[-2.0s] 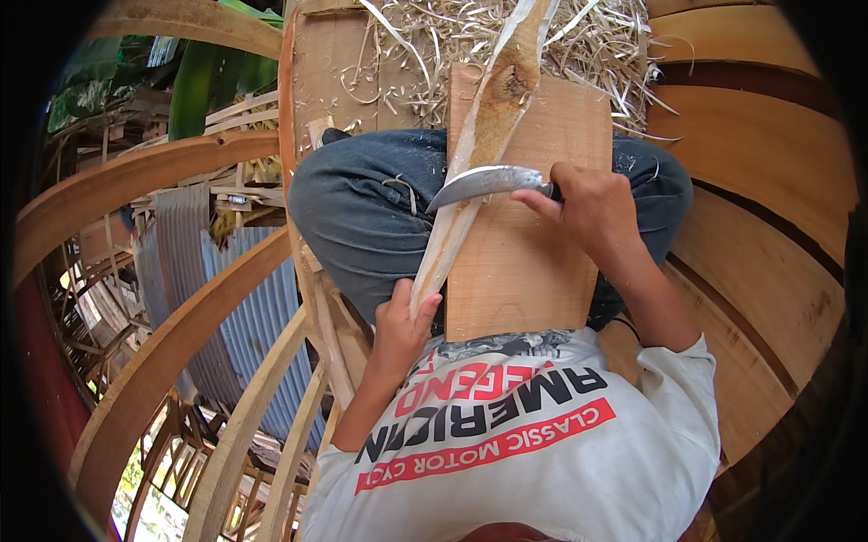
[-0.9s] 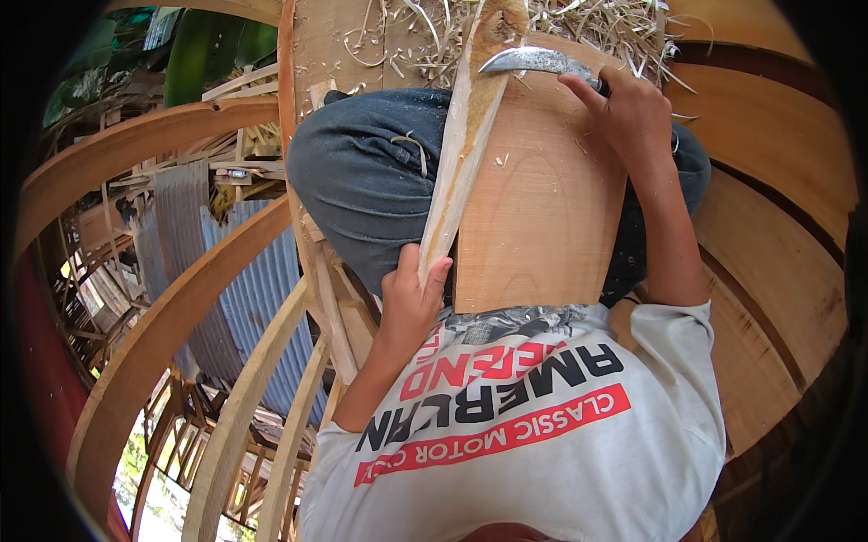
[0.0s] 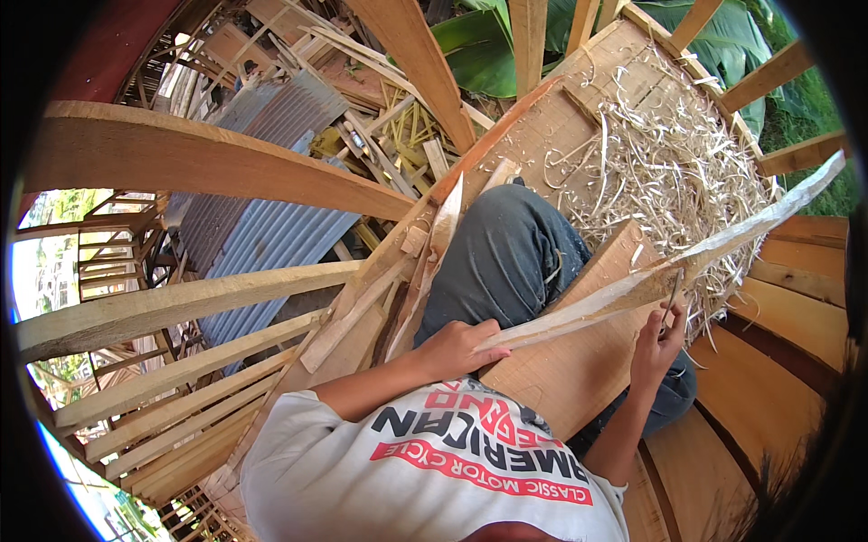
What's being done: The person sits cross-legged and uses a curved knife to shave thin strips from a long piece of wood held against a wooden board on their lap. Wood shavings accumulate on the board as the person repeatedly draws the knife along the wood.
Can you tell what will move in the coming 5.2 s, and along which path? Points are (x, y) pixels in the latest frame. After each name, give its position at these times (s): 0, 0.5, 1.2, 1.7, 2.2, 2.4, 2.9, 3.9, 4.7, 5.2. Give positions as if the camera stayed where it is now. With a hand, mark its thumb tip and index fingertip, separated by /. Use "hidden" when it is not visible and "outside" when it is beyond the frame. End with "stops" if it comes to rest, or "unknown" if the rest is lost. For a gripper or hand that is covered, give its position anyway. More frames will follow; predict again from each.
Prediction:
curved knife with wooden handle: (670, 304) (701, 319) (613, 370) (611, 359) (563, 390) (571, 387) (660, 347) (573, 368) (609, 343) (645, 324)
long pale piece of wood: (658, 279) (683, 298) (678, 299) (667, 310) (661, 315) (659, 317) (645, 342) (635, 309) (632, 303) (631, 300)
left hand: (506, 354)/(490, 342) (522, 371)/(508, 355) (525, 405)/(513, 398) (529, 415)/(514, 410) (531, 434)/(512, 421) (526, 435)/(511, 420) (516, 443)/(499, 428) (510, 394)/(497, 385) unknown
right hand: (660, 307)/(662, 307) (675, 314)/(668, 319) (602, 368)/(606, 379) (623, 367)/(624, 375) (579, 401)/(583, 399) (593, 394)/(597, 392) (650, 366)/(652, 370) (564, 377)/(588, 396) (600, 352)/(623, 377) (634, 332)/(650, 358)

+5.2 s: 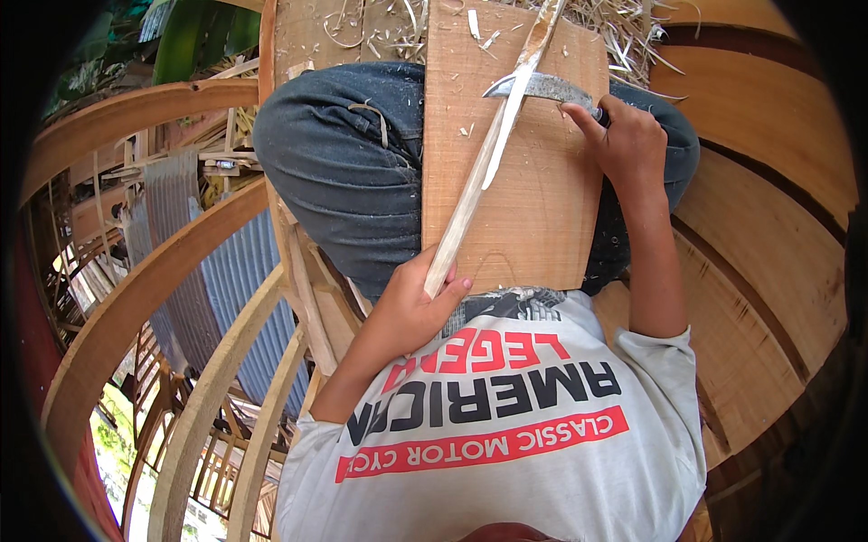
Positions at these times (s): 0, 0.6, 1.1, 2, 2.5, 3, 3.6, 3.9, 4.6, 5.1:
curved knife with wooden handle: (567, 92) (559, 124) (553, 131) (514, 184) (547, 121) (584, 100) (534, 159) (511, 173) (541, 124) (546, 119)
left hand: (466, 280)/(448, 284) (458, 290)/(434, 290) (455, 290)/(430, 290) (454, 290)/(428, 291) (456, 290)/(431, 290) (454, 293)/(430, 291) (452, 278)/(437, 286) (451, 270)/(440, 283) (460, 260)/(449, 261) (459, 262)/(451, 265)
right hand: (558, 110)/(607, 126) (581, 173)/(569, 169) (573, 188)/(564, 185) (567, 178)/(550, 194) (579, 156)/(559, 172) (607, 155)/(591, 167) (570, 185)/(588, 189) (547, 188)/(571, 185) (553, 168)/(587, 176) (560, 160)/(591, 169)

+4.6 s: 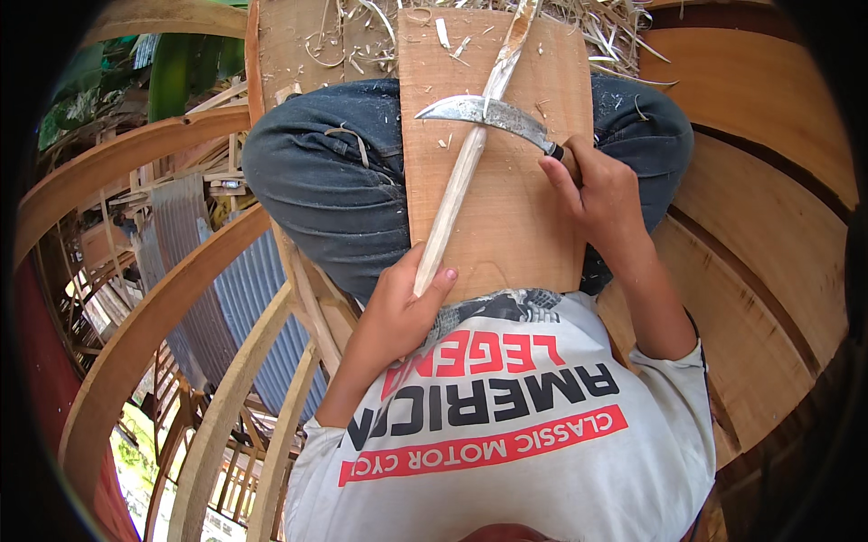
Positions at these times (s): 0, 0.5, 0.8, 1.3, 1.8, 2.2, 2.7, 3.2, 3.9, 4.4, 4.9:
curved knife with wooden handle: (522, 126) (527, 121) (491, 183) (485, 173) outside (427, 205) (447, 78) (462, 37) (543, 160) (545, 178) (500, 165)
long pale piece of wood: (498, 81) (506, 81) (503, 83) (501, 78) (490, 80) (531, 29) (550, 55) (547, 50) (546, 69) (498, 72) (492, 80)
left hand: (452, 270)/(443, 271) (451, 272)/(445, 275) (454, 266)/(440, 269) (450, 266)/(437, 270) (446, 258)/(432, 260) (438, 267)/(400, 254) outside outside outside (432, 308)/(418, 275) (433, 298)/(426, 294)
right hand: (538, 171)/(575, 174) (545, 162)/(579, 167) (536, 165)/(573, 170) (523, 187)/(556, 182) (633, 134)/(628, 69) (505, 208)/(496, 171) (503, 142)/(502, 137) (506, 116)/(503, 113) (573, 202)/(569, 208) (574, 225)/(563, 211) (541, 200)/(535, 184)

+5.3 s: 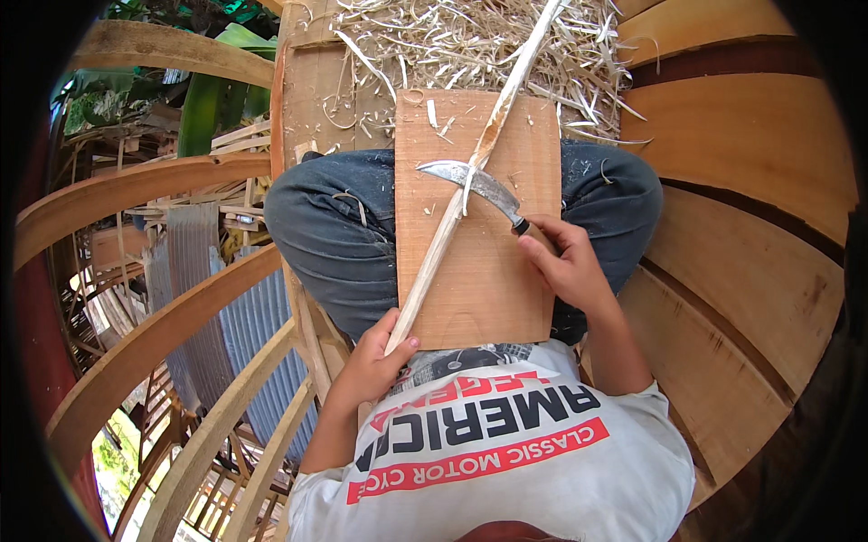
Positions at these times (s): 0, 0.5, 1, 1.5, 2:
curved knife with wooden handle: (498, 195) (487, 218) (493, 194) (545, 151) (478, 227)
left hand: (416, 342)/(415, 333) (416, 343)/(419, 327) (412, 341)/(417, 326) (414, 343)/(420, 323) (415, 341)/(419, 314)
right hand: (519, 253)/(516, 244) (517, 247)/(513, 239) (523, 234)/(507, 226) (547, 215)/(541, 202) (513, 259)/(498, 262)

